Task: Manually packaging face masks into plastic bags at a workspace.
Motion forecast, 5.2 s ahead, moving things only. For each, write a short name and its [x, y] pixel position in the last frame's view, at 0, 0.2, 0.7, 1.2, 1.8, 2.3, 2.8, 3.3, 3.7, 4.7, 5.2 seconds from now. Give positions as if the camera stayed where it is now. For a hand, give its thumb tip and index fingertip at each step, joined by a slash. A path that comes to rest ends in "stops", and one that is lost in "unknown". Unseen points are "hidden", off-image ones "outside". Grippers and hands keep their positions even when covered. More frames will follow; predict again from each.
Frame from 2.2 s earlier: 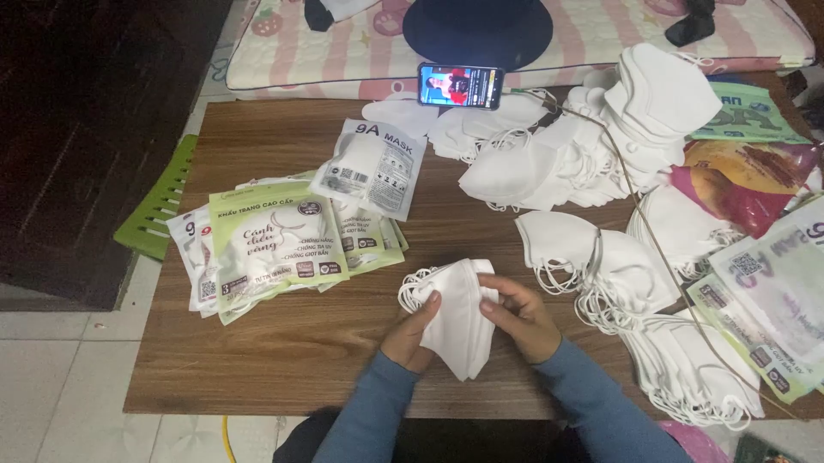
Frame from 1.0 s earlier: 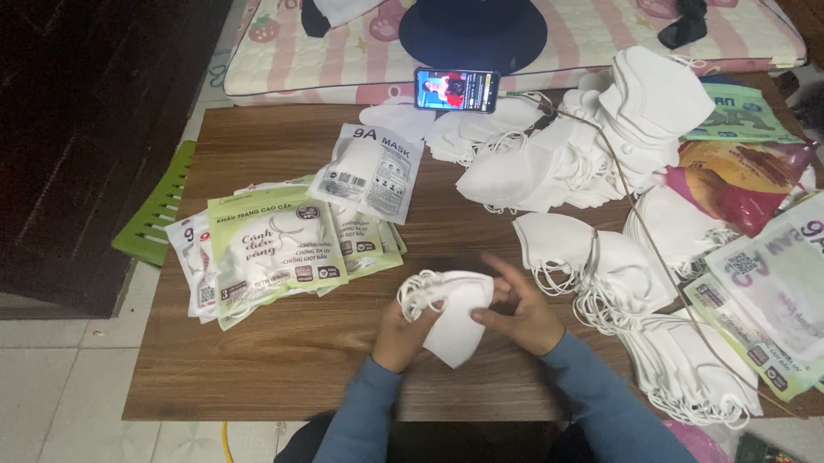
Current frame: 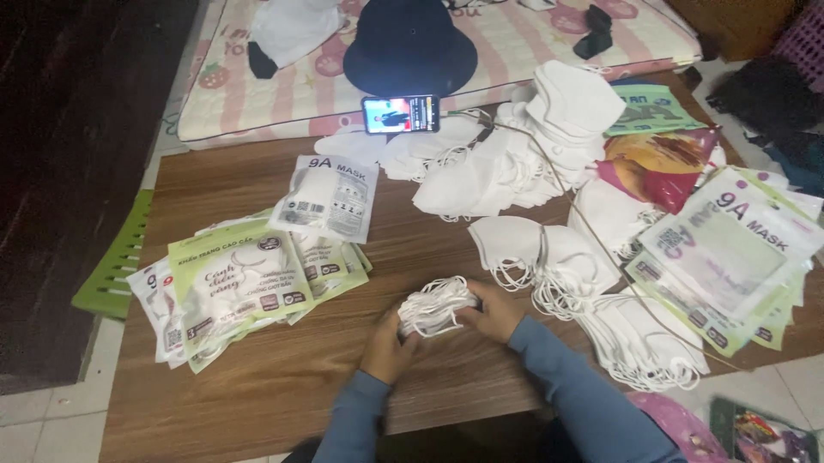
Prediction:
stack of white face masks: [438, 307] [440, 306] [447, 305] [382, 280] [295, 271] [300, 279] [304, 283] [340, 285] [437, 294] [533, 266] [497, 298]
clear 9A MASK plastic bag: [730, 244] [730, 244] [730, 244] [737, 242] [687, 265] [695, 267] [703, 262] [458, 313] [448, 313] [411, 325] [398, 329]
left hand: [415, 336]/[410, 306] [422, 330]/[411, 306] [420, 330]/[415, 305] [383, 318]/[380, 295] [315, 323]/[308, 292] [319, 326]/[314, 297] [321, 329]/[313, 296] [350, 330]/[345, 297] [436, 338]/[431, 312] [465, 335]/[450, 304] [451, 339]/[436, 300]
right hand: [463, 315]/[454, 293] [461, 313]/[460, 292] [480, 318]/[473, 290] [654, 279]/[688, 243] [642, 247]/[638, 237] [630, 285]/[633, 259] [653, 268]/[659, 260] [420, 340]/[425, 286] [442, 314]/[436, 285] [541, 277]/[540, 255] [506, 306]/[505, 272]

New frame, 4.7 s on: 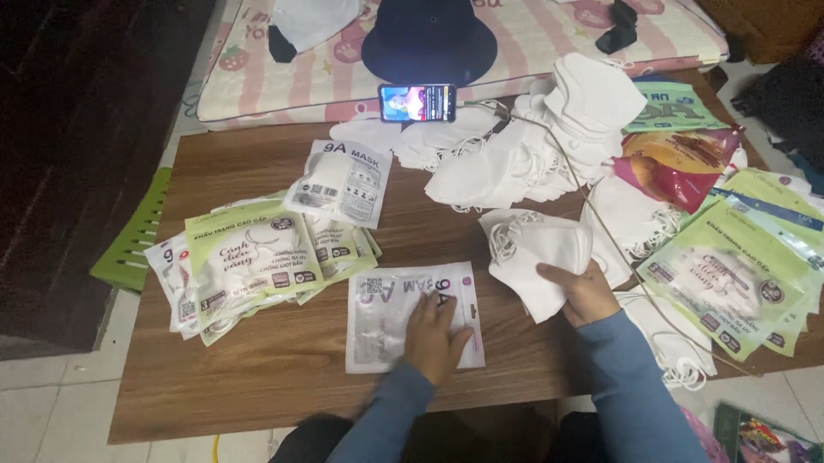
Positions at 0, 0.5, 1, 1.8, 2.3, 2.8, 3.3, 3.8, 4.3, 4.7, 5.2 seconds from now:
stack of white face masks: [538, 261] [500, 292] [459, 315] [459, 332] [450, 317] [453, 333] [394, 256] [326, 221] [347, 206] stops
clear 9A MASK plastic bag: [415, 318] [401, 321] [398, 325] [405, 320] [473, 334] [472, 326] [398, 239] [326, 212] [345, 194] stops
green packet of masks: [252, 265] [252, 265] [252, 265] [252, 265] [252, 265] [252, 265] [252, 265] [252, 265] [252, 244] [242, 232] [245, 234]
left hand: [469, 329]/[454, 298] [454, 333]/[440, 294] [432, 313]/[432, 303] [445, 328]/[443, 321] [494, 364]/[482, 357] [417, 325]/[421, 307] [350, 293]/[343, 283] [286, 295]/[241, 290] [267, 296]/[238, 282] [267, 290]/[251, 279] [352, 296]/[348, 284]
right hand: [546, 273]/[546, 251] [510, 301]/[509, 268] [463, 319]/[466, 298] [452, 346]/[445, 329] [463, 332]/[458, 302] [462, 330]/[459, 299] [407, 280]/[404, 268] [336, 217]/[360, 183] [263, 284]/[257, 232] [256, 282]/[255, 219] [505, 252]/[507, 231]

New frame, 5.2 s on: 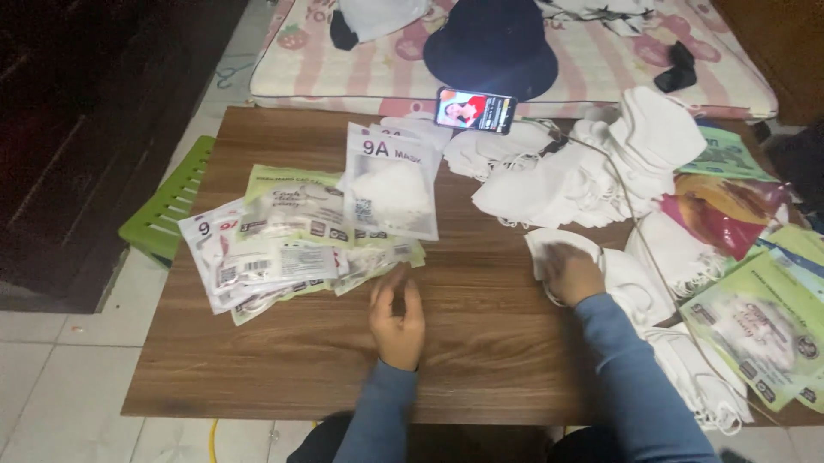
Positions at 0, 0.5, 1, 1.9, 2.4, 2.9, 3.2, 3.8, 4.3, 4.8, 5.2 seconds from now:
small pile of white face masks: [561, 257] [522, 284] [530, 285] [571, 282] stops
bunch of white face masks: hidden hidden hidden [487, 327] [474, 318] [471, 317] [469, 318] [485, 335] [483, 335] [462, 308] [464, 311]
left hand: [408, 282]/[405, 270] [438, 289]/[444, 279] [452, 295]/[458, 287] [472, 306]/[467, 289] [449, 297]/[456, 294] [450, 299]/[458, 295] [446, 297]/[454, 293] [450, 299]/[456, 295] [457, 302]/[462, 299] [448, 295]/[449, 286] [447, 297]/[451, 289]
right hand: [544, 262]/[547, 243] [518, 286]/[527, 256] [522, 286]/[532, 253] [484, 328]/[489, 307] [517, 283]/[528, 255] [518, 292]/[524, 271] [518, 294]/[522, 276] [483, 320]/[491, 322] [477, 317]/[489, 321] [526, 288]/[534, 270] [521, 292]/[523, 279]

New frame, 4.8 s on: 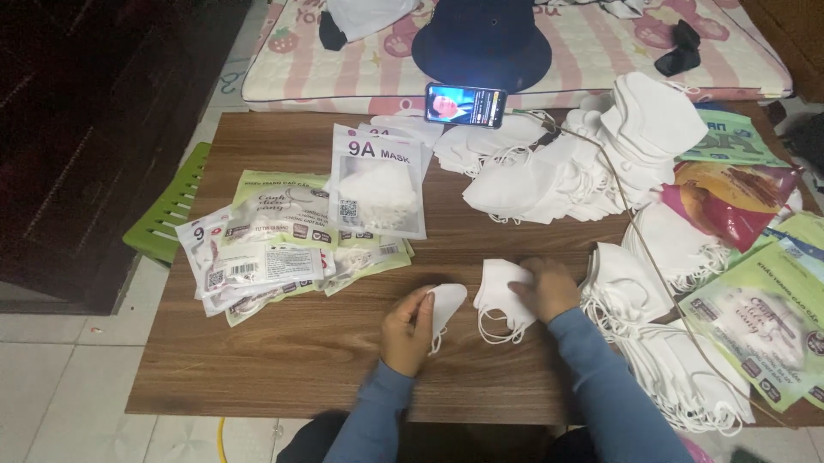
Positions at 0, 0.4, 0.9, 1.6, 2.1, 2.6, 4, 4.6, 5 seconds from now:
bunch of white face masks: [444, 309] [447, 312] [445, 311] [463, 323] [463, 329] [437, 302] [464, 330] [439, 298] [426, 287]
left hand: [429, 296]/[431, 287] [429, 298]/[434, 290] [429, 297]/[434, 290] [431, 296]/[437, 290] [441, 303]/[444, 294] [419, 294]/[422, 284] [438, 302]/[446, 294] [419, 291]/[421, 277] [406, 284]/[406, 267]
right hand: [517, 285]/[525, 267] [511, 290]/[514, 276] [509, 292]/[512, 275] [471, 307]/[473, 302] [467, 316]/[468, 308] [507, 287]/[519, 266] [470, 316]/[471, 309] [492, 234]/[492, 216] [495, 200]/[496, 194]

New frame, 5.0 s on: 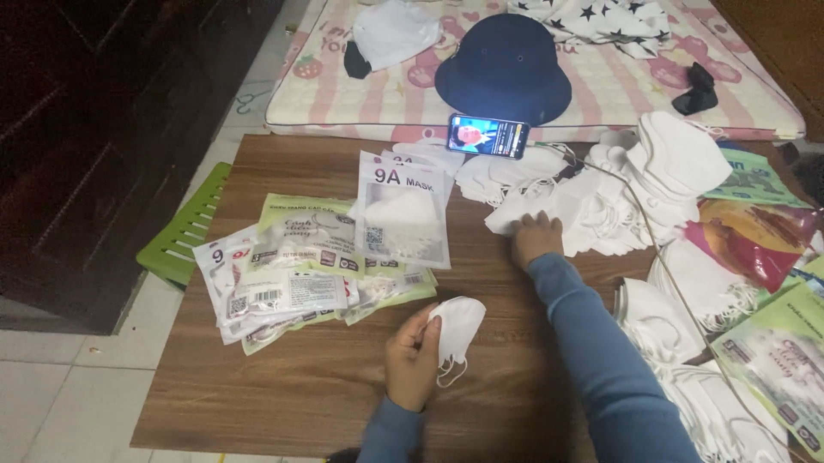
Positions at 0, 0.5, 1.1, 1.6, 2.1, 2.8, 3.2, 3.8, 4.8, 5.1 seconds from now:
bunch of white face masks: [457, 328] [457, 334] [467, 351] [492, 377] [493, 377] [464, 345] [463, 347] [498, 392] [473, 354] [462, 341]
white face mask: [519, 212] [531, 294] [542, 346] [512, 382] [510, 382] hidden hidden hidden hidden hidden
white face mask: hidden hidden [531, 318] [531, 318] [531, 318] [529, 334] [526, 338] [515, 399] hidden hidden
white face mask: hidden hidden hidden [547, 252] [547, 252] [547, 252] [547, 252] [547, 252] [541, 249] [517, 381]
left hand: [437, 325]/[436, 306] [437, 330]/[435, 310] [448, 336]/[450, 324] [467, 342]/[469, 332] [468, 341]/[476, 335] [446, 334]/[447, 320] [446, 333]/[448, 320] [477, 356]/[481, 343] [454, 340]/[454, 322] [452, 339]/[451, 322]
right hand: [519, 235]/[519, 229] [555, 295]/[544, 285] [562, 327]/[559, 315] [515, 355]/[509, 354] [510, 353]/[507, 353] [538, 324]/[557, 299] [543, 323]/[548, 315] [507, 370]/[503, 364] [544, 282]/[541, 272] [538, 374]/[528, 370]

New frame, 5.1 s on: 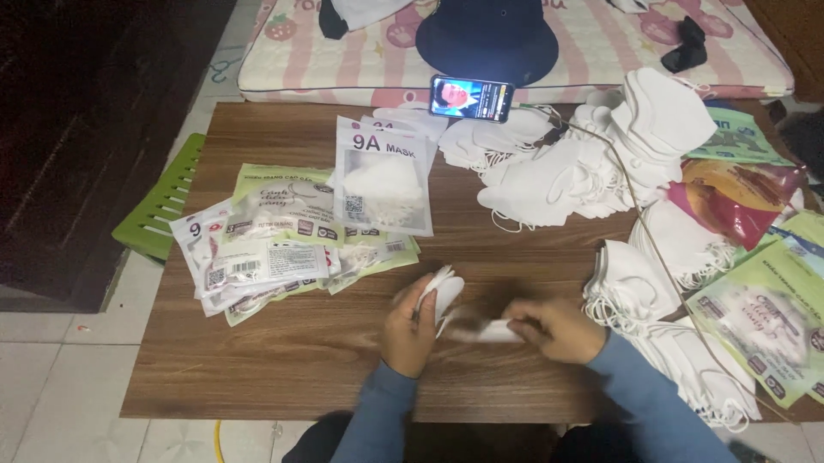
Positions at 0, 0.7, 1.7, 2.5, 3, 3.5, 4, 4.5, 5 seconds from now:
bunch of white face masks: [443, 296] [482, 345] [476, 336] [477, 336] [474, 333] [483, 338] [480, 335] [477, 332] [487, 345]
white face mask: [496, 331] [492, 347] hidden hidden hidden hidden hidden hidden hidden
thick pile of white face masks: [632, 283] [632, 283] [638, 278] [575, 301] [609, 302] stops
white face mask: hidden hidden hidden hidden [539, 321] [496, 341] hidden hidden hidden
white face mask: hidden hidden hidden hidden hidden hidden [562, 290] [563, 303] [514, 356]
left hand: [433, 294]/[433, 278] [468, 314]/[471, 302] [450, 301]/[452, 297] [451, 306]/[463, 291] [459, 312]/[469, 300] [466, 311]/[465, 308] [460, 310]/[461, 309] [459, 306]/[458, 305] [467, 310]/[467, 311]
right hand: [518, 326]/[509, 323] [497, 322]/[492, 316] [584, 287]/[601, 274] [559, 281]/[578, 257] [541, 302]/[543, 292] [495, 321]/[494, 311] [554, 290]/[577, 264] [569, 284]/[572, 275] [506, 319]/[503, 311]

